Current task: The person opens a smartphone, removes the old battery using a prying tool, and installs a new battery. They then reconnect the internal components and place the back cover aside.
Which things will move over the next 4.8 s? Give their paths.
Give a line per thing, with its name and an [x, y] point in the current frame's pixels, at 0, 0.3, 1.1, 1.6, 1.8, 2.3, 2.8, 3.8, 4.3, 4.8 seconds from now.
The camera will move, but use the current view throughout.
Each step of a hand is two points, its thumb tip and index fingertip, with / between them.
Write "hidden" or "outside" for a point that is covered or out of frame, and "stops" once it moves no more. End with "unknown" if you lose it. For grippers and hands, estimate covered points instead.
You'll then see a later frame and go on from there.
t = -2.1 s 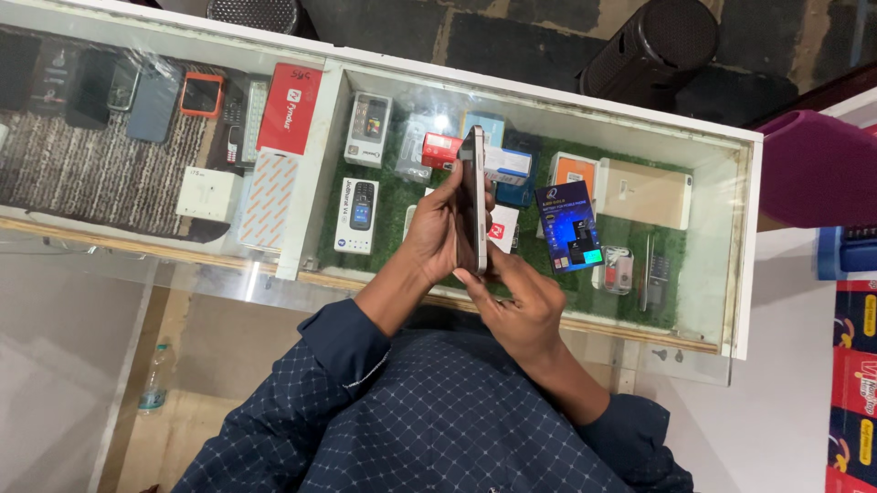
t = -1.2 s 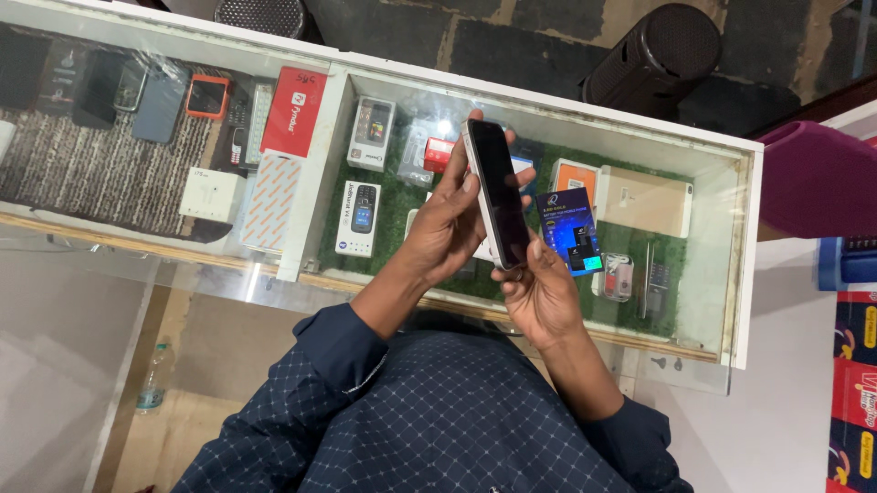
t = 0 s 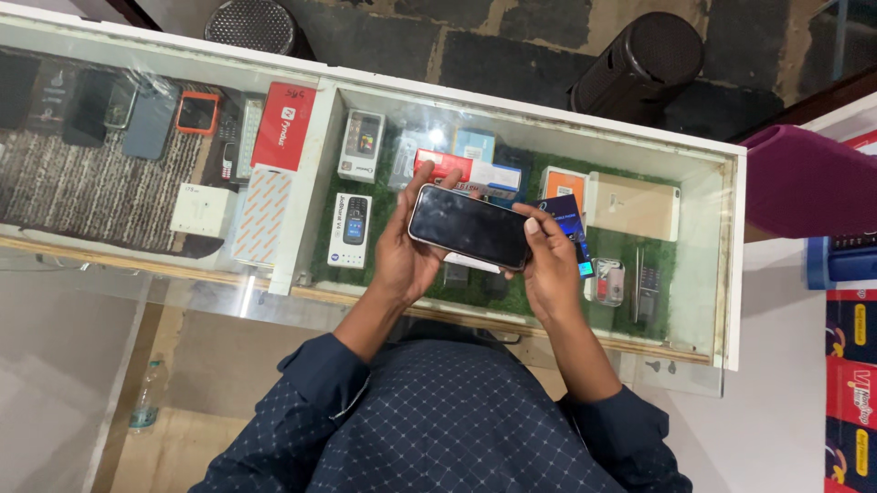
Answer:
black smartphone: [470, 227] [465, 211] [462, 226] [461, 251] [465, 251] [455, 250] [444, 247] [435, 246] [435, 246] [449, 244]
left hand: [392, 189]/[431, 160] [330, 187]/[424, 156] [431, 216]/[430, 180] [441, 276]/[447, 218] [441, 274]/[452, 223] [439, 272]/[446, 216] [432, 272]/[433, 216] [420, 271]/[423, 222] [418, 270]/[418, 217] [430, 267]/[428, 207]
right hand: [530, 220]/[515, 204] [535, 220]/[520, 184] [525, 231]/[517, 205] [491, 277]/[499, 228] [484, 283]/[501, 229] [479, 277]/[486, 231] [479, 273]/[471, 231] [466, 273]/[452, 226] [463, 272]/[459, 231] [476, 273]/[495, 215]

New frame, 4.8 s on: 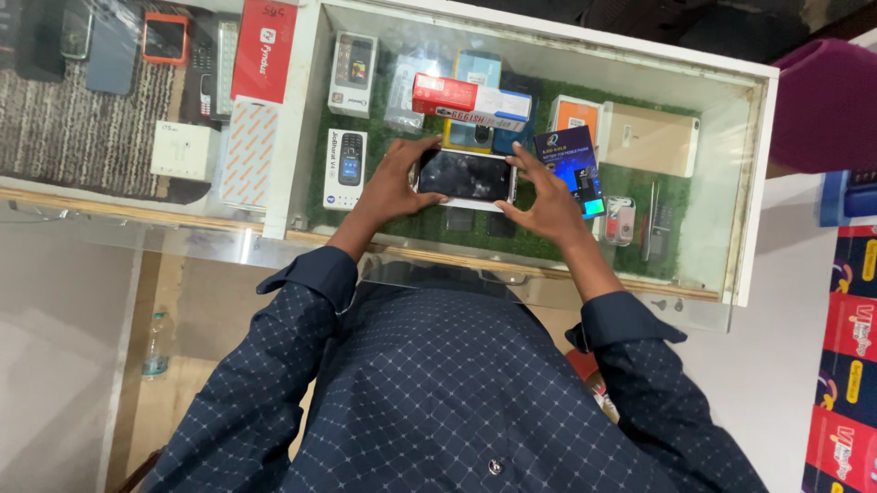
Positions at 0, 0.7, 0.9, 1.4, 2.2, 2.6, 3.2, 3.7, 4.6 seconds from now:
black smartphone: [465, 175] [483, 179] [489, 186] [492, 192] [496, 180] [493, 190] [494, 186] [471, 162] [465, 176]
flat white box with red print: [469, 201] [469, 201] [469, 201] [484, 215] [476, 230] stops
left hand: [444, 202]/[440, 133] [464, 204]/[463, 138] [471, 213]/[474, 147] [474, 219]/[481, 162] [472, 220]/[488, 152] [467, 232]/[487, 156] [470, 224]/[463, 90] [414, 172]/[439, 70] [402, 125]/[505, 131]
right hand: [495, 208]/[517, 140] [525, 189]/[528, 185] [530, 196]/[531, 194] [535, 198]/[533, 191] [561, 195]/[553, 182] [564, 194]/[555, 158] [573, 182]/[567, 169] [561, 200]/[559, 183] [522, 223]/[532, 219]

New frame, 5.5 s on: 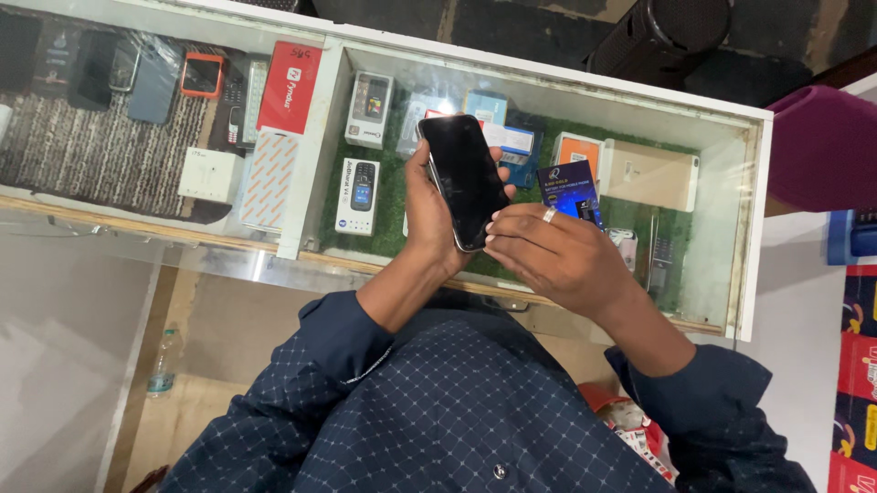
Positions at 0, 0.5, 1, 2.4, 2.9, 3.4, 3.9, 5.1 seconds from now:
black smartphone: [465, 181] [460, 179] [474, 191] [480, 217] [483, 218] [483, 224] [470, 211] [456, 177]
left hand: [419, 143]/[482, 137] [418, 134]/[475, 133] [443, 151]/[493, 165] [477, 180]/[495, 173] [464, 177]/[507, 190] [458, 179]/[514, 198] [448, 164]/[510, 173] [410, 160]/[465, 138]
right hand: [491, 253]/[490, 238] [490, 253]/[482, 236] [494, 200]/[494, 171] [496, 164]/[497, 155] [478, 160]/[484, 157] [466, 162]/[473, 161] [513, 170]/[501, 148] [460, 229]/[482, 176]

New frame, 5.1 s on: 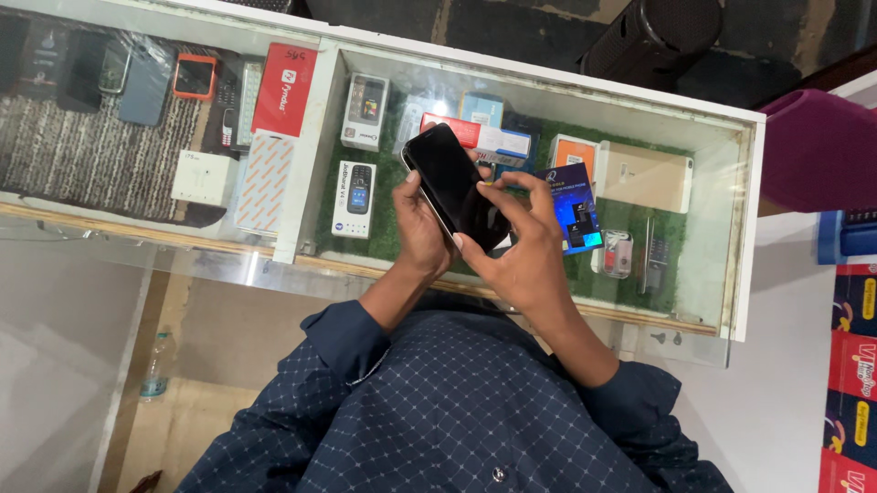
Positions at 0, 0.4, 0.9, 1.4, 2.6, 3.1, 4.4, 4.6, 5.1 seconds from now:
black smartphone: [456, 188] [455, 196] [443, 210] [447, 207] [440, 211] stops
left hand: [410, 170]/[465, 148] [415, 172]/[427, 123] [402, 189]/[417, 159] [434, 228]/[417, 163] [419, 237]/[409, 183] [407, 219]/[410, 196] [405, 203]/[409, 194] stops
right hand: [461, 240]/[483, 187] [465, 239]/[485, 191] [444, 253]/[464, 210] [468, 239]/[469, 197] [459, 238]/[453, 192] [455, 224]/[458, 204] [475, 200]/[472, 195] [474, 198]/[473, 192] [466, 238]/[474, 229]

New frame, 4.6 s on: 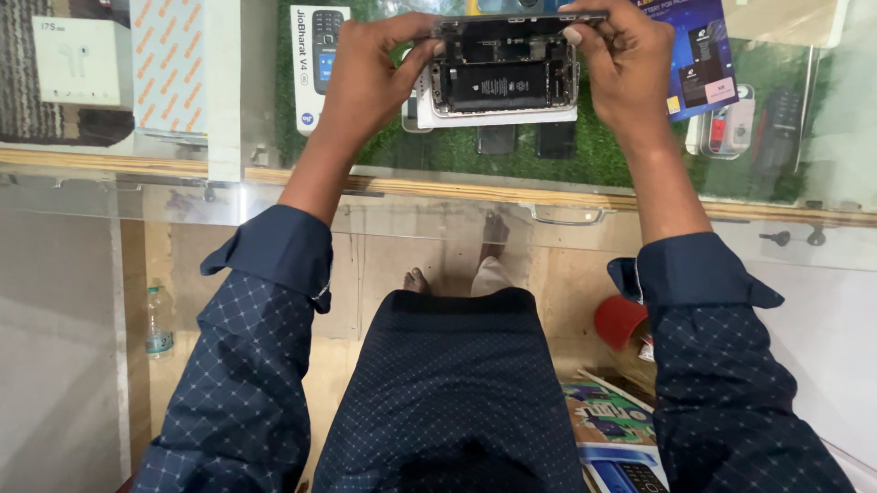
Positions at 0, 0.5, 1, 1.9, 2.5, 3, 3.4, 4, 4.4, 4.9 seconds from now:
black smartphone: [504, 71] [497, 63] [505, 62] [497, 57] stops
metal tweezers: [806, 108] [806, 108] [806, 108] [806, 108] [806, 108] [806, 108] [813, 93] [807, 204] [697, 154] [550, 115]
left hand: [442, 40]/[443, 22] [433, 34]/[437, 16] [439, 39]/[433, 23] [431, 30]/[430, 15] [428, 22]/[434, 4] [425, 20]/[428, 1] [426, 21]/[429, 3] stops
right hand: [571, 26]/[571, 12] [611, 86]/[633, 59] [467, 419]/[494, 420] [500, 50]/[513, 55] [499, 44]/[514, 47] [503, 50]/[517, 55] [814, 93]/[839, 92] [860, 179]/[867, 156] [680, 126]/[686, 115] [526, 78]/[522, 60]

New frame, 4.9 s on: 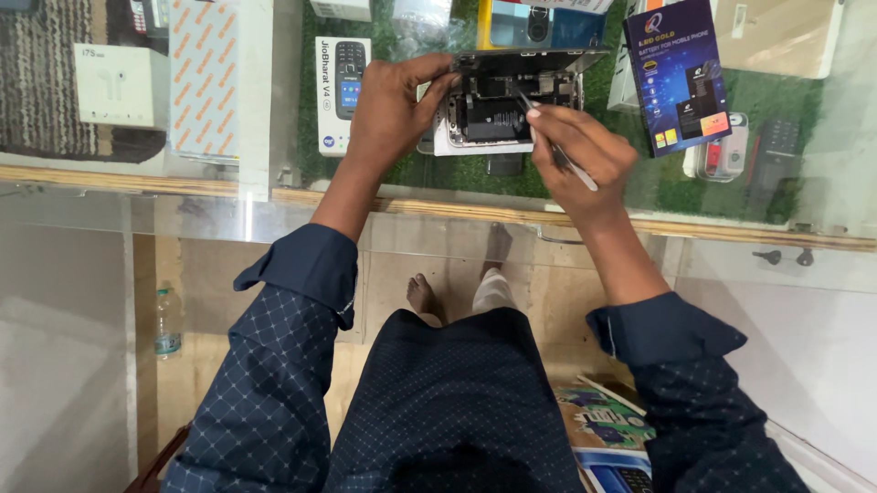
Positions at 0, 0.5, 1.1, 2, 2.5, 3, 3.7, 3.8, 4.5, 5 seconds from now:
metal tweezers: [559, 145] [554, 139] [546, 141] [544, 141] [546, 143] [545, 142] [537, 132] [538, 132] [536, 130] [546, 134]
right hand: [541, 126]/[539, 112] [531, 120]/[531, 109] [527, 123]/[526, 111] [522, 123]/[523, 112] [526, 124]/[526, 114] [524, 118]/[524, 111] [519, 116]/[520, 103] [517, 116]/[518, 104] [519, 121]/[517, 105] [525, 117]/[526, 105]

